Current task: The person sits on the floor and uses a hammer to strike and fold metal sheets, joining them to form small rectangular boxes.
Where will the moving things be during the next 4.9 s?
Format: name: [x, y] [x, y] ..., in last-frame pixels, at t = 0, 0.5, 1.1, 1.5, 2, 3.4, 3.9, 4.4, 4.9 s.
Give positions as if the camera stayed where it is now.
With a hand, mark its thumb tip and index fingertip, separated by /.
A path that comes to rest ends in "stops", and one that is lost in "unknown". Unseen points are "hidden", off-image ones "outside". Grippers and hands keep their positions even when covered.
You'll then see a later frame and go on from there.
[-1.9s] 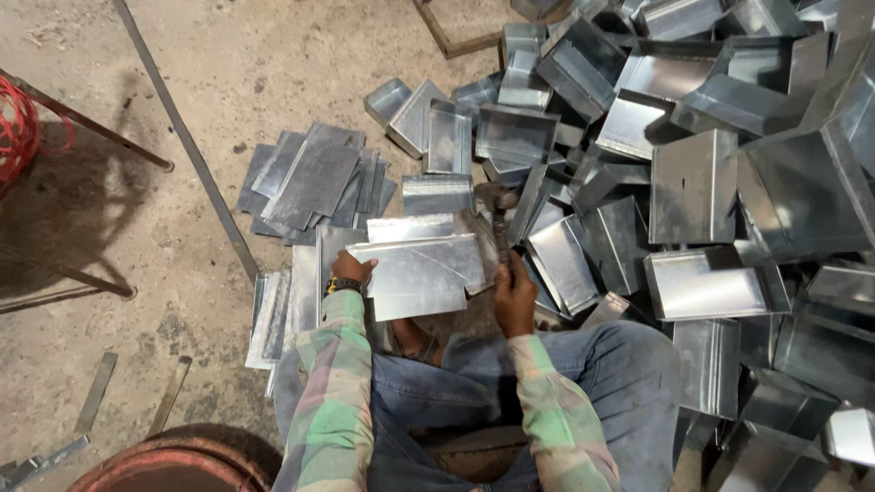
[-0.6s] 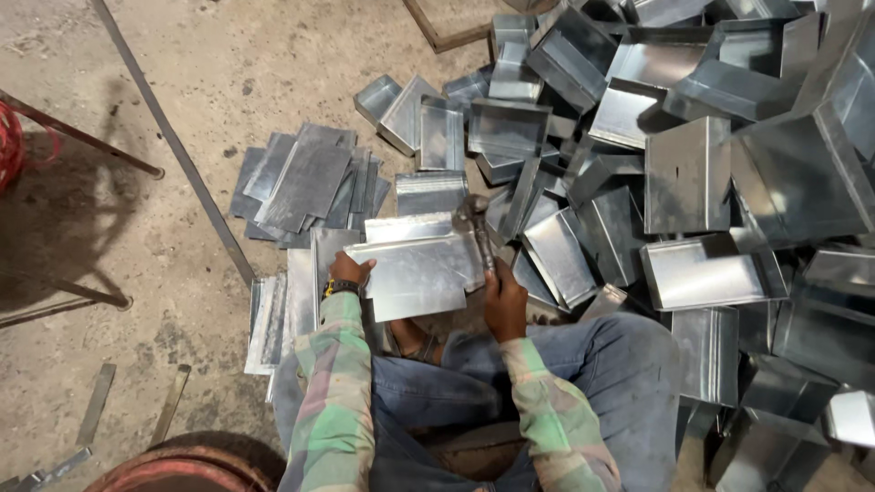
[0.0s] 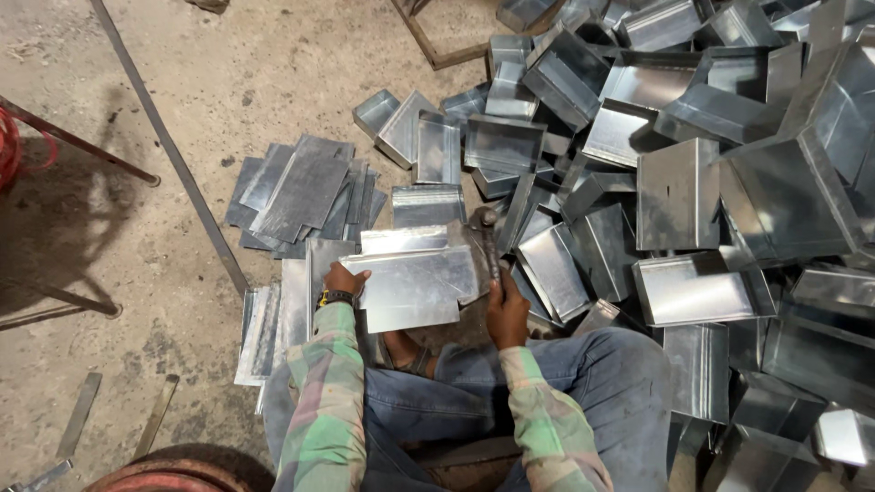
ball-peen hammer: [489, 250] [502, 237] [491, 249] [491, 253] [492, 250] [492, 253] [494, 265] [484, 271] [490, 264]
shiny notched metal sheet with seam: [410, 280] [410, 277] [408, 273] [406, 274] [408, 274] [439, 246] [445, 250] [448, 255] [387, 257]
left hand: [371, 271]/[338, 267] [369, 269]/[336, 267] [368, 267]/[336, 265] [366, 268]/[333, 264] [367, 269]/[334, 266] [463, 309]/[457, 313] [424, 245]/[424, 250] [428, 259]/[393, 207] [360, 275]/[312, 269]
right hand: [494, 284]/[499, 270] [499, 279]/[507, 256] [491, 289]/[501, 270] [492, 285]/[501, 273] [487, 286]/[496, 263] [496, 282]/[500, 271] [497, 287]/[497, 281] [485, 296]/[491, 288] [492, 291]/[496, 282]

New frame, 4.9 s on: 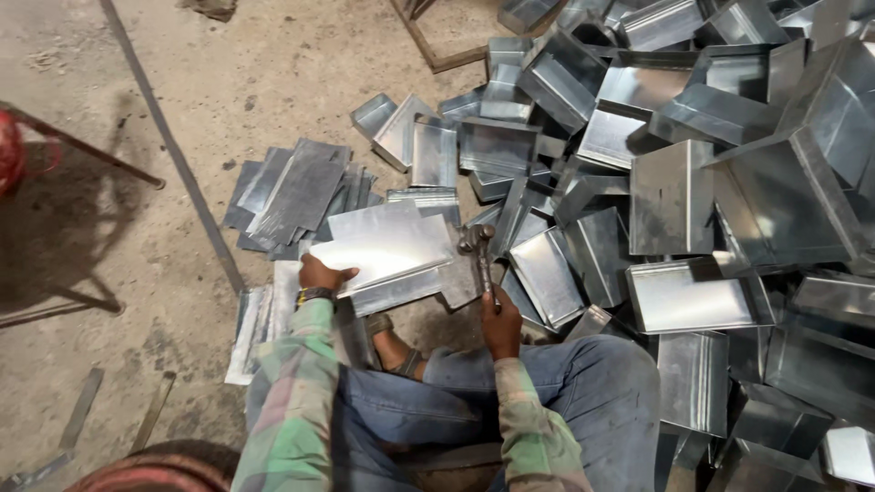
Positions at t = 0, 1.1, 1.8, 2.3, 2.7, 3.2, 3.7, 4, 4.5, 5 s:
ball-peen hammer: [484, 265] [690, 270] [579, 244] [475, 279] [677, 299] [468, 266] [563, 294] [496, 258] [542, 289] [607, 278]
right hand: [486, 293]/[490, 283] [575, 329]/[568, 294] [548, 286]/[537, 290] [489, 304]/[492, 315] [579, 317]/[554, 305] [468, 299]/[473, 316] [496, 309]/[491, 314] [499, 305]/[495, 320] [465, 312]/[471, 307] [529, 313]/[517, 297]

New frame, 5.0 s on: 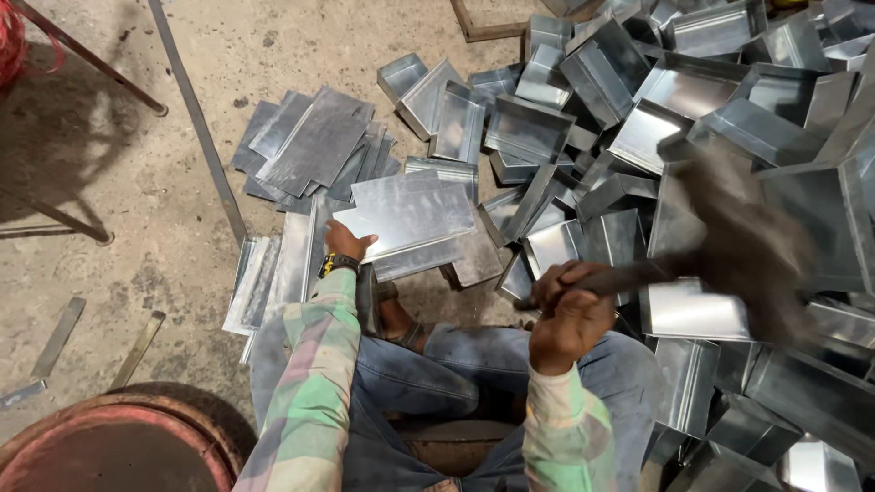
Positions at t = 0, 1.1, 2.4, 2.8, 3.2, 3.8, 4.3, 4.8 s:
ball-peen hammer: [663, 269] [507, 241] [500, 245] [512, 242] [502, 243] [497, 259] [522, 237] [498, 246]
right hand: [583, 294]/[565, 278] [503, 285]/[496, 292] [498, 284]/[502, 279] [506, 285]/[507, 278] [498, 286]/[498, 287] [494, 291]/[497, 290] [511, 275]/[509, 268] [496, 282]/[501, 278]

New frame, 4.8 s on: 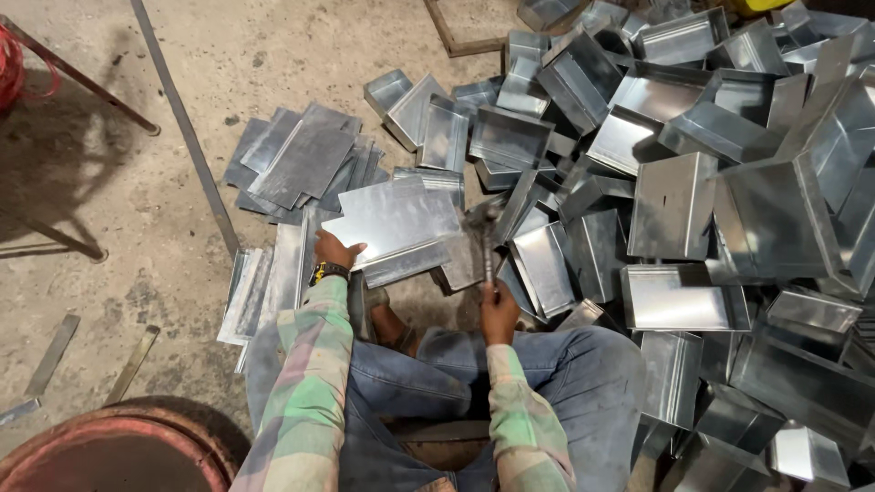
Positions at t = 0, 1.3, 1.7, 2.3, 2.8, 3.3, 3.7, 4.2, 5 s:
ball-peen hammer: [488, 247] [484, 256] [481, 261] [477, 262] [502, 249] [497, 251] [472, 258] [469, 258] [579, 236]
shiny notched metal sheet with seam: [395, 231] [294, 155] stops
dull grey notched metal sheet with seam: [309, 243] [309, 243] [344, 274] [345, 264] [388, 221] [419, 269] [424, 283] [406, 284] [404, 264]
left hand: [367, 247]/[312, 232] [286, 218]/[256, 219] [323, 262]/[287, 264] [318, 253]/[305, 252] [351, 202]/[343, 209] [402, 220]/[397, 222] [407, 231]/[401, 235] [370, 280]/[347, 279] [367, 247]/[334, 246]
right hand: [487, 283]/[493, 279] [486, 289]/[489, 288] [483, 290]/[487, 288] [481, 289]/[485, 288] [499, 284]/[493, 285] [494, 284]/[495, 282] [472, 290]/[473, 290] [471, 286]/[468, 300] [552, 274]/[535, 273]

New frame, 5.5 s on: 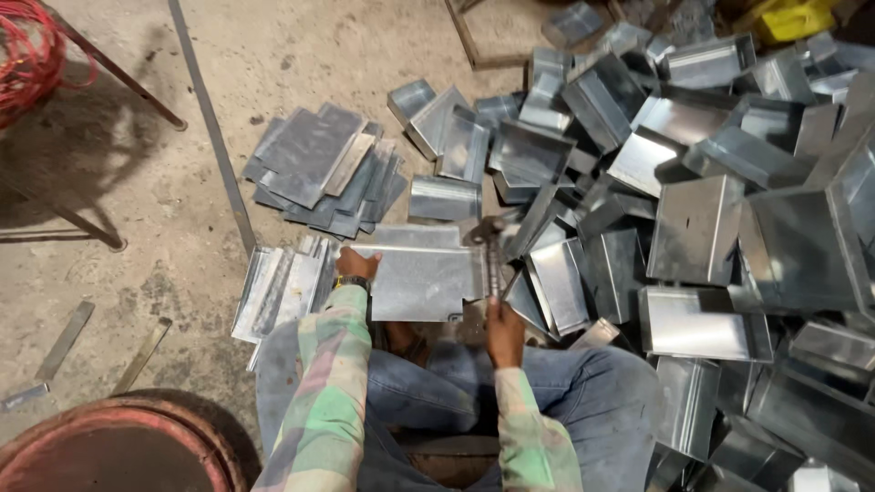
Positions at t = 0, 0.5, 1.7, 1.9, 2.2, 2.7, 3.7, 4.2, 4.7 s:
ball-peen hammer: [492, 265] [729, 346] [513, 251] [637, 250] [510, 265] [545, 247] [524, 248] [497, 254] [507, 253]
right hand: [494, 293]/[497, 307] [621, 318]/[595, 287] [509, 293]/[498, 310] [582, 295]/[558, 286] [492, 289]/[493, 296] [520, 292]/[508, 302] [517, 290]/[510, 303] [497, 301]/[495, 309] [502, 301]/[496, 313]

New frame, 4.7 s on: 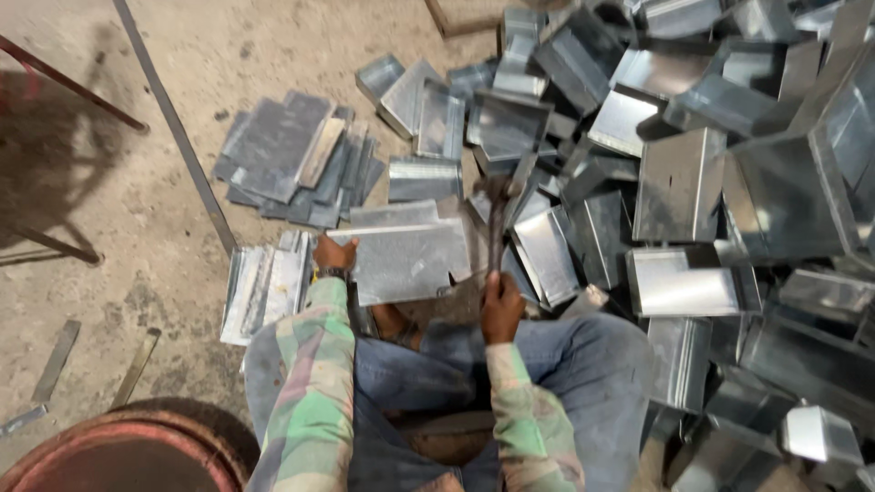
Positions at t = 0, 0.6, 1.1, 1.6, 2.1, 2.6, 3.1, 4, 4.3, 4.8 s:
ball-peen hammer: [496, 231] [492, 224] [468, 230] [480, 224] [476, 226] [471, 242] [516, 231] stops
dull grey notched metal sheet with seam: [401, 253] [405, 256] [406, 256] [406, 253] [405, 253] [406, 254] [406, 230] [458, 246] [431, 252] [381, 243]
left hand: [359, 237]/[326, 239] [364, 241]/[331, 241] [366, 241]/[333, 239] [365, 238]/[333, 239] [365, 238]/[333, 240] [368, 239]/[332, 237] [360, 236]/[352, 241] [451, 241]/[433, 186] [405, 240]/[364, 224] [343, 247]/[319, 241]
right hand: [495, 281]/[490, 292] [489, 271]/[485, 274] [472, 278]/[472, 273] [478, 275]/[476, 268] [478, 276]/[476, 265] [477, 281]/[477, 279] [515, 271]/[504, 275] [504, 268]/[503, 265] [506, 266]/[506, 266] [513, 269]/[504, 272]

